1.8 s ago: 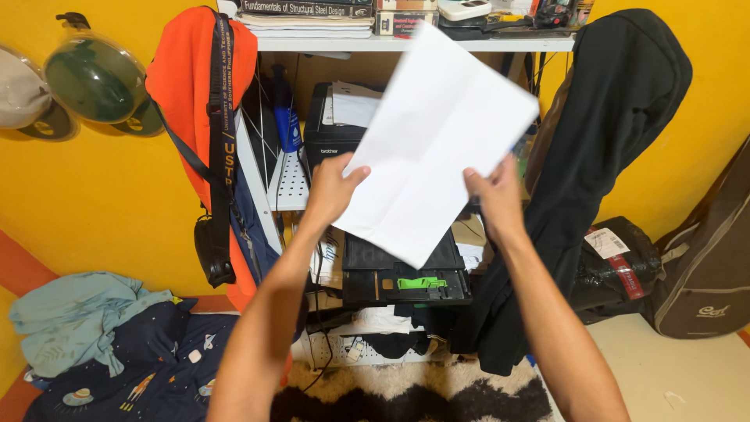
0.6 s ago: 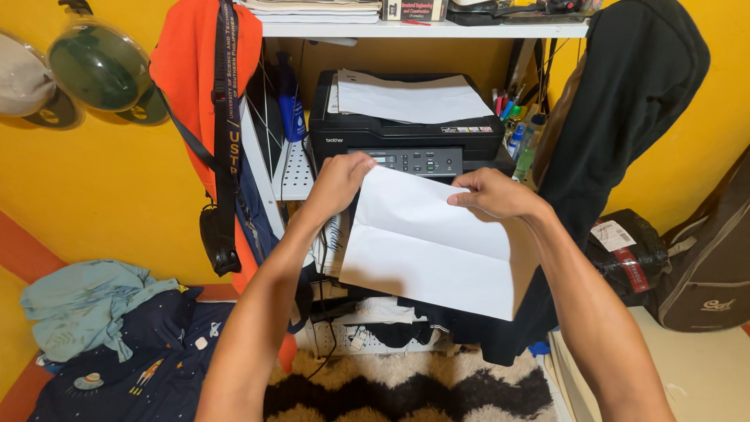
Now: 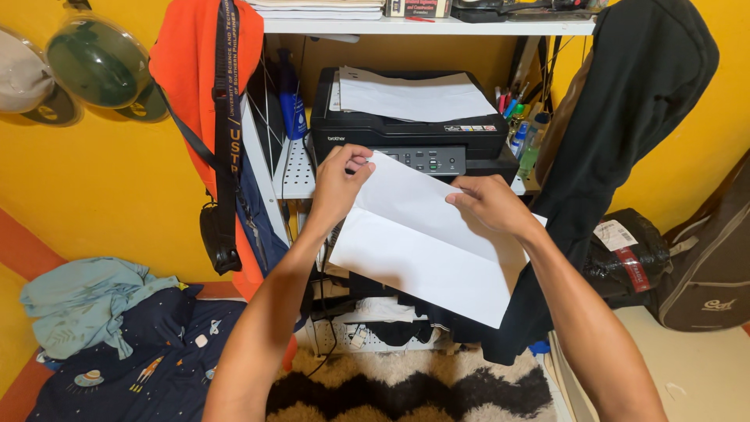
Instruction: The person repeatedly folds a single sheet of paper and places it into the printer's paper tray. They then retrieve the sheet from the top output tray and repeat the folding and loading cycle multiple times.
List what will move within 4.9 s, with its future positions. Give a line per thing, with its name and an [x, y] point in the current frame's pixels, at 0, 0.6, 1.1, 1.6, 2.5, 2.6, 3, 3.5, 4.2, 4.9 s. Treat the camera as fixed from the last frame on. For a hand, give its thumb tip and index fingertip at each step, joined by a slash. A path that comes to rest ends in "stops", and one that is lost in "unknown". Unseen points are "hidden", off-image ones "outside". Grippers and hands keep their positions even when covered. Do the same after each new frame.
creased white paper: [431, 238] [444, 237] [448, 239] [444, 242] [440, 245] stops
left hand: [373, 166]/[369, 155] [383, 185]/[376, 172] [377, 193]/[375, 188] [368, 179]/[360, 181] [365, 193]/[369, 174] [367, 198]/[371, 180] [367, 190]/[371, 185] [367, 182]/[372, 182] [352, 178]/[356, 186] [366, 174]/[365, 171]

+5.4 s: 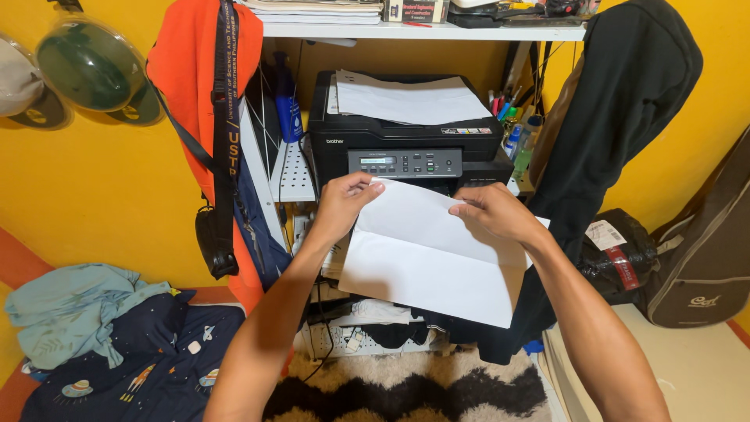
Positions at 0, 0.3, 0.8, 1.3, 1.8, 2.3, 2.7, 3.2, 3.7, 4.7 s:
creased white paper: [436, 249] [435, 250] [438, 250] [439, 251] [446, 250] [413, 248] [393, 266] [403, 248] [400, 263] [411, 238]
left hand: [383, 188]/[383, 187] [379, 187]/[382, 185] [377, 185]/[379, 182] [373, 182]/[375, 183] [362, 187]/[366, 187] [359, 188]/[349, 164] [413, 199]/[411, 199] [385, 184]/[382, 188] [378, 175]/[374, 176] [335, 177]/[332, 174]
right hand: [450, 211]/[456, 211] [449, 210]/[455, 211] [451, 210]/[457, 210] [449, 209]/[457, 212] [451, 203]/[456, 204] [466, 194]/[469, 194] [446, 194]/[447, 193] [433, 186]/[439, 189] [434, 193]/[436, 186] [432, 166]/[435, 164]

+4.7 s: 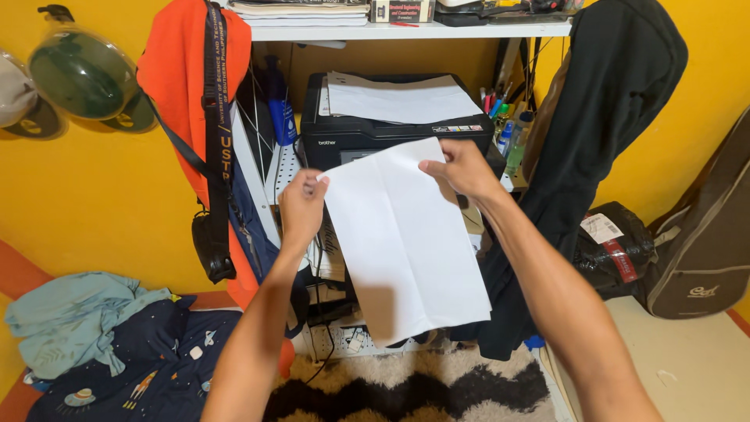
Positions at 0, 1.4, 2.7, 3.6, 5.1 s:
creased white paper: [403, 237] [378, 234] [380, 210] [380, 188] [425, 250]
left hand: [326, 180]/[323, 176] [318, 167]/[317, 169] [309, 158]/[312, 162] [280, 168]/[286, 171] [385, 244]/[399, 242]
right hand: [421, 165]/[425, 163] [474, 165]/[465, 156] [444, 132]/[438, 122] [492, 135]/[490, 137] [426, 173]/[423, 159]

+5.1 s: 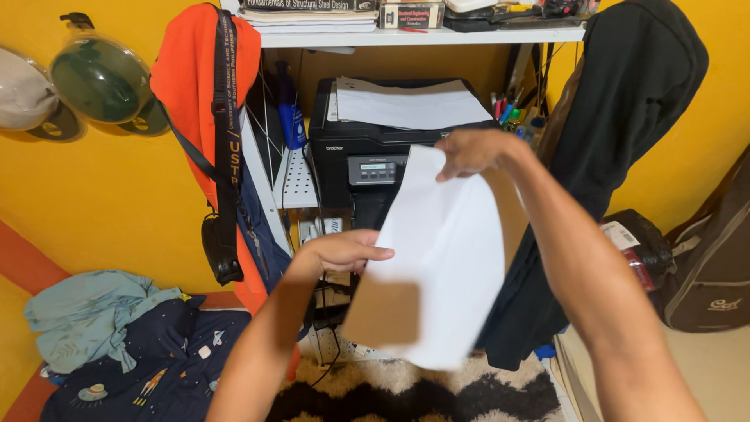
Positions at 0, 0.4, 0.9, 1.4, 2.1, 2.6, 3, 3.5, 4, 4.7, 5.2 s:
creased white paper: [434, 258] [413, 245] [409, 223] [408, 245] [412, 244] [408, 219] [394, 217] [405, 267] [392, 272] [380, 276] [376, 271]
left hand: [393, 250]/[407, 249] [387, 195]/[392, 188] [364, 185]/[370, 178] [355, 179]/[362, 183] [351, 169]/[356, 167] [363, 176]/[361, 179] [347, 179]/[345, 180] [389, 213]/[386, 213] [385, 221]/[384, 220] [379, 183]/[379, 186] [357, 177]/[358, 180]
right hand: [437, 181]/[435, 166] [428, 179]/[435, 169] [450, 171]/[445, 165] [441, 193]/[435, 180] [445, 188]/[439, 173] [438, 200]/[434, 184] [451, 246]/[442, 231] [436, 193]/[439, 174] [419, 218]/[423, 213] [399, 200]/[416, 204] [460, 197]/[456, 199]

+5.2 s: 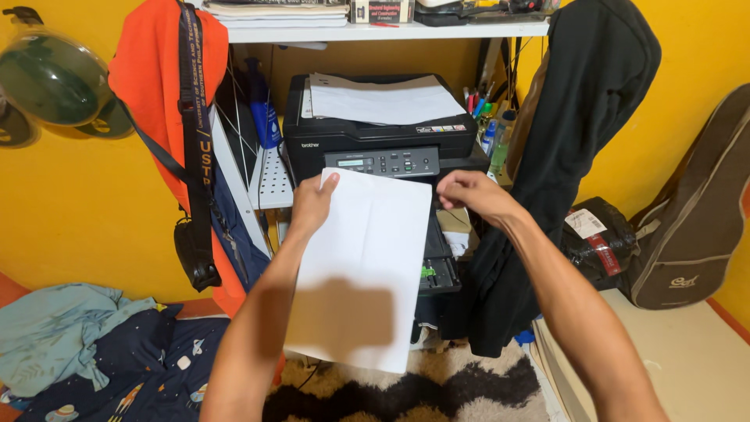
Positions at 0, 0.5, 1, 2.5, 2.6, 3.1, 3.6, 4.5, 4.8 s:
creased white paper: [361, 267] [383, 251] [437, 239] [422, 264] [419, 265] [419, 263] [423, 254] [453, 253] [438, 264]
left hand: [335, 174]/[336, 177] [331, 175]/[338, 177] [331, 193]/[331, 183] [389, 194]/[389, 193] [388, 187]/[389, 191] [393, 185]/[393, 186] [392, 195]/[391, 196] [353, 200]/[354, 198] [409, 207]/[408, 206]
right hand: [440, 189]/[436, 191] [414, 193]/[414, 190] [435, 186]/[429, 183] [412, 219]/[414, 220] [412, 218]/[415, 220] [414, 218]/[416, 219] [401, 180]/[404, 188] [444, 173]/[446, 185] [419, 182]/[424, 194]

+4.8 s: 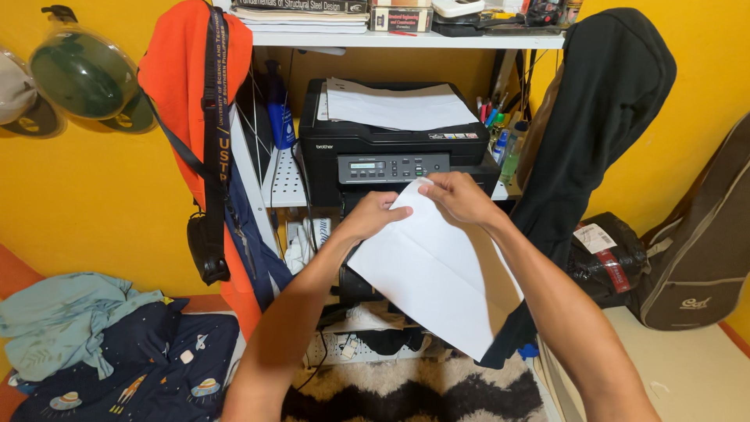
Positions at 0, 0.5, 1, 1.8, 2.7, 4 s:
creased white paper: [438, 267] [451, 246] [412, 258] [363, 244] [370, 262] [438, 158]
left hand: [411, 211]/[410, 210] [355, 229]/[355, 231] [375, 186]/[379, 189] [360, 156]/[359, 158] [372, 176]/[370, 179] [374, 197]/[374, 189]
right hand: [421, 187]/[425, 198] [467, 167]/[462, 172] [462, 195]/[451, 194] [424, 210]/[433, 214] [411, 216]/[410, 230] [473, 181]/[463, 172]

